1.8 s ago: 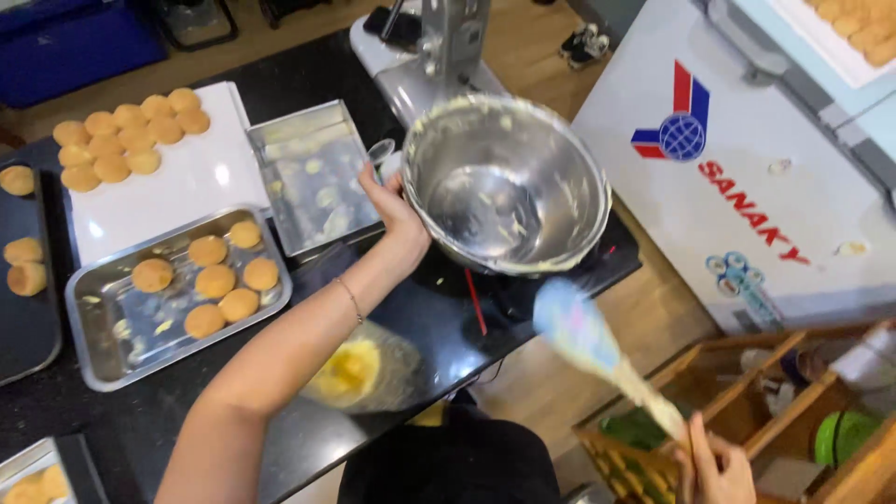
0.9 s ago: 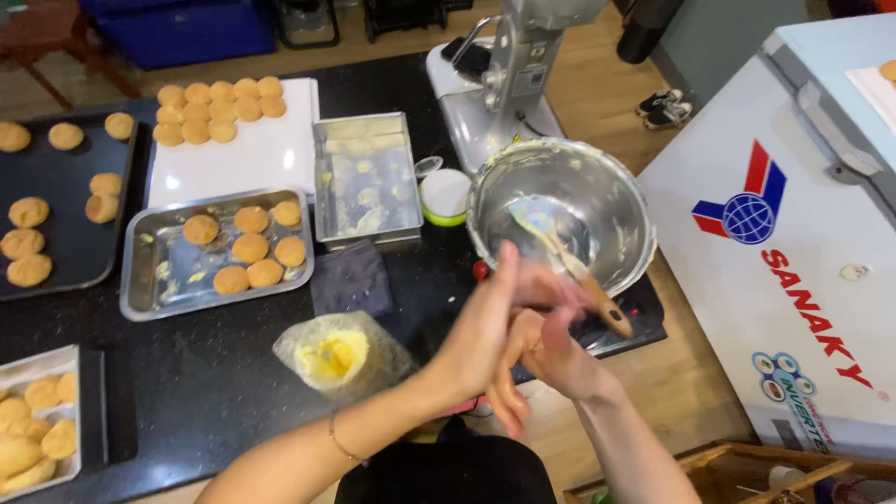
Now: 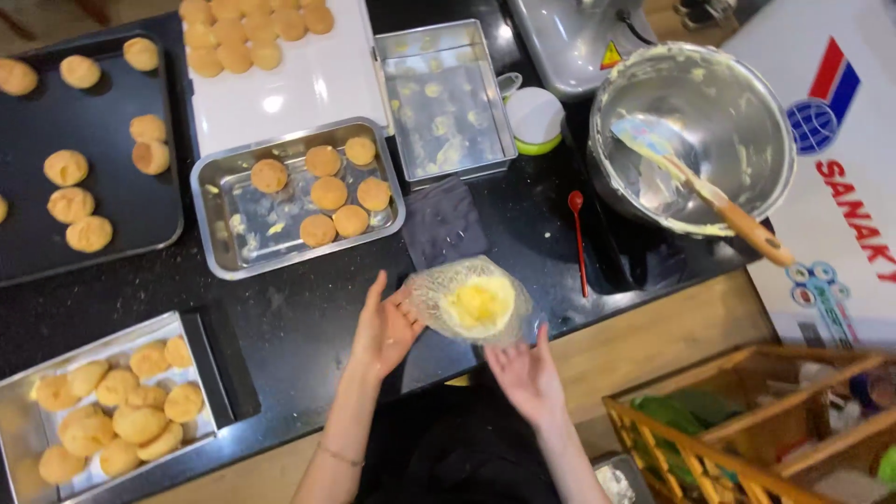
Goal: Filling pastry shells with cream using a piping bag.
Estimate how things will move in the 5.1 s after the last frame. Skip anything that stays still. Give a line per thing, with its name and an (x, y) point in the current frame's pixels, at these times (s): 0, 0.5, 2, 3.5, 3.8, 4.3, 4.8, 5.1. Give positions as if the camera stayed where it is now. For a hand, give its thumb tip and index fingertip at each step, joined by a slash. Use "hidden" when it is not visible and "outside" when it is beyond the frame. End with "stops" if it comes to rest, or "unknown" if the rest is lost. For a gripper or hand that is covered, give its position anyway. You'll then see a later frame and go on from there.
piping bag of yellow cream: (473, 302) (478, 270) (769, 94) (518, 164) (375, 146) (276, 172) (258, 216) (306, 214)
golden pastry shell: (88, 234) (88, 234) (88, 234) (88, 234) (82, 187) (129, 225) (109, 259) (113, 262)
left hand: (380, 272)/(416, 278) (395, 228)/(418, 218) outside/(775, 27) (113, 198)/(100, 203) (126, 190)/(94, 183) (173, 235)/(196, 210) (158, 264)/(201, 236) (161, 266)/(201, 234)
right hand: (542, 330)/(501, 329) (626, 296)/(578, 272) (856, 48)/(832, 10) (531, 107)/(502, 100) (403, 104)/(376, 103) (345, 110)/(312, 149) (324, 156)/(298, 200) (379, 157)/(339, 204)

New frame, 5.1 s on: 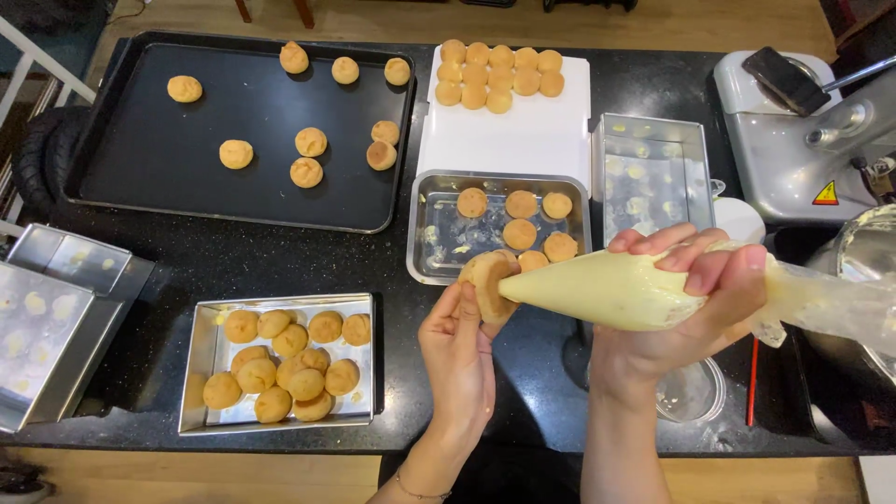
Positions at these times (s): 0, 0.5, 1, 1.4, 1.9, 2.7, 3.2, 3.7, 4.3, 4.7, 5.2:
piping bag of yellow cream: (647, 291) (653, 289) (654, 281) (635, 285) (622, 273) (620, 225) (836, 342) outside outside outside (678, 274)
golden pastry shell: (490, 286) (498, 285) (501, 277) (501, 275) (487, 264) (446, 241) (606, 213) (773, 216) (802, 218) (625, 188) (463, 254)
left hand: (466, 288)/(489, 267) (467, 286)/(499, 265) (475, 283)/(494, 249) (463, 259)/(498, 236) (448, 258)/(480, 228) (429, 242)/(453, 216) (571, 202)/(608, 193) (764, 197)/(756, 197) (803, 227)/(792, 197) (592, 187)/(602, 189) (474, 256)/(461, 240)
right hand: (763, 272)/(685, 292) (765, 261)/(690, 286) (778, 257)/(697, 282) (739, 266)/(669, 278) (712, 253)/(644, 272) (708, 196)/(663, 218) outside outside outside outside (741, 239)/(725, 264)

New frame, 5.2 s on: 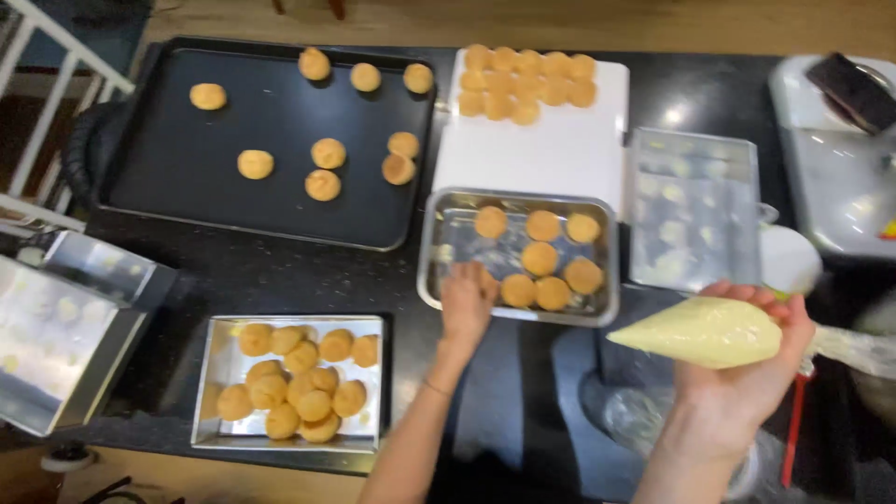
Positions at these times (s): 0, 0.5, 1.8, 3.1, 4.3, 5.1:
piping bag of yellow cream: (721, 333) (649, 296) (645, 360) (651, 343) (616, 345) (580, 297)
golden pastry shell with browned base: (398, 168) (409, 164) (496, 329) (495, 329) (488, 330) (473, 296)
left hand: (493, 283)/(480, 266) (422, 174)/(398, 143) (470, 328)/(509, 303) (475, 331)/(505, 291) (456, 314)/(495, 290) (444, 277)/(484, 270)
right hand: (804, 300)/(780, 331) (709, 262)/(686, 280) (831, 414)/(701, 380) (837, 357)/(735, 345) (734, 342)/(667, 333) (609, 249)/(609, 256)

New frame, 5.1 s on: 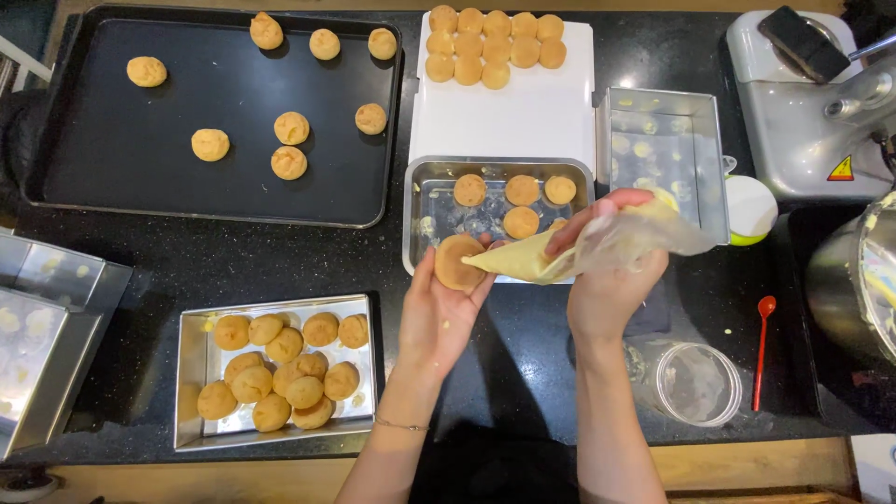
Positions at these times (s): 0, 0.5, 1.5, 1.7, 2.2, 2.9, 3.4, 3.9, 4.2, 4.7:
piping bag of yellow cream: (574, 252) (661, 238) (487, 284) (509, 271) (564, 234) (605, 227) (653, 325) (646, 325) (642, 323) (641, 314)
golden pastry shell with browned base: (461, 262) (440, 180) stops
golden pastry shell: (210, 144) (210, 144) (210, 144) (210, 144) (210, 144) (385, 205) (491, 287) (500, 297) (500, 293) (500, 289)
left hand: (427, 246)/(467, 236) (446, 184)/(436, 160) (529, 97)/(523, 159) (511, 113)/(502, 167) (338, 118)/(337, 89) (347, 194)/(386, 174) (457, 285)/(498, 259) (460, 295)/(503, 253) (458, 298)/(500, 250) (459, 298)/(491, 246)
right hand: (602, 201)/(600, 209) (709, 185)/(695, 199) (497, 229)/(502, 283) (529, 224)/(496, 234) (582, 191)/(555, 217) (692, 176)/(629, 209) (762, 311)/(652, 298) (735, 286)/(637, 310) (725, 284)/(626, 310) (732, 274)/(642, 300)

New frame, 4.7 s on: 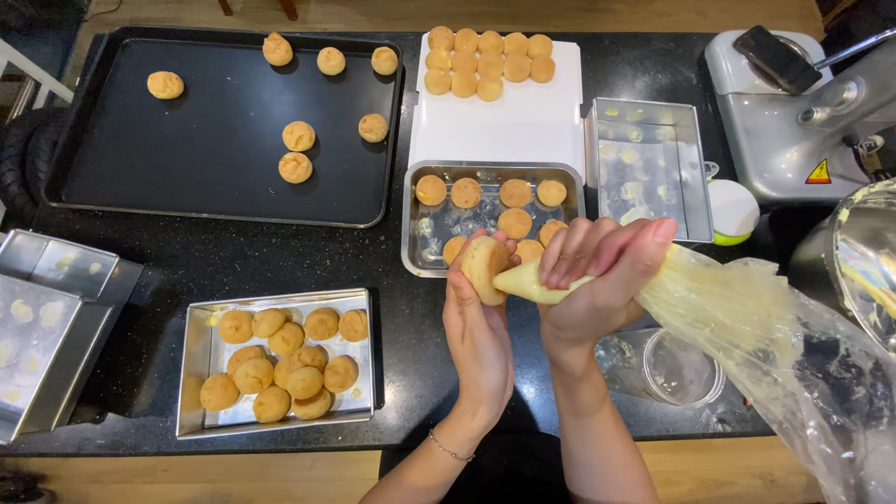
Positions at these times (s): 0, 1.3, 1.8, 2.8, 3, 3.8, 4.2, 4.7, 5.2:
piping bag of yellow cream: (605, 273) (626, 281) (620, 278) (747, 310) outside outside outside outside (785, 311)
golden pastry shell: (486, 269) (507, 266) (496, 266) (605, 252) (714, 258) (750, 215) (741, 198) (501, 173) (415, 221)
left hand: (449, 276)/(478, 234) (466, 262)/(504, 228) (460, 266)/(493, 227) (561, 233)/(610, 225) (666, 228)/(716, 237) (768, 198)/(728, 219) (755, 206)/(710, 199) (486, 165)/(499, 173) (419, 226)/(399, 206)
right hand: (674, 230)/(606, 264) (721, 273)/(640, 272) (718, 263)/(636, 271) (791, 275)/(741, 290) outside outside outside outside (867, 278)/(837, 305)

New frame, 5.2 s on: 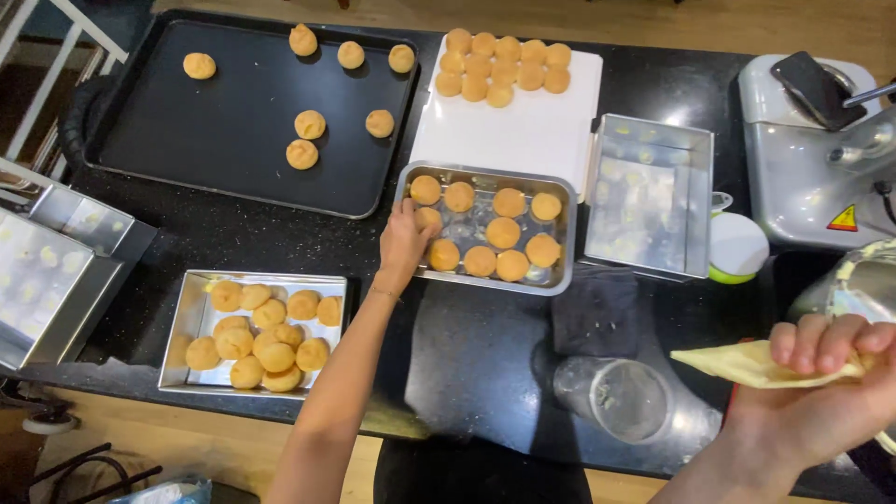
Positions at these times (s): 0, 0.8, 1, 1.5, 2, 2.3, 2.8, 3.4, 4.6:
piping bag of yellow cream: (791, 364) (453, 181) (458, 181) (608, 272) (826, 339) (775, 338) (741, 266) (505, 218) (543, 263)
golden pastry shell: (301, 154) (301, 154) (301, 154) (301, 154) (301, 154) (301, 154) (301, 154) (319, 149) (327, 168)
left hand: (432, 226)/(414, 205) (508, 82)/(489, 186) (526, 14)/(521, 98) (714, 131)/(662, 185) (895, 214)/(827, 267) (785, 194)/(751, 243) (724, 326)/(753, 241) (334, 155)/(312, 134) (334, 164)/(326, 159)
right hand: (891, 342)/(851, 366) (469, 146)/(456, 229) (446, 128)/(449, 215) (609, 258)/(533, 280) (833, 348)/(735, 387) (843, 335)/(743, 327) (636, 239)/(621, 209) (543, 182)/(508, 201) (574, 225)/(534, 246)

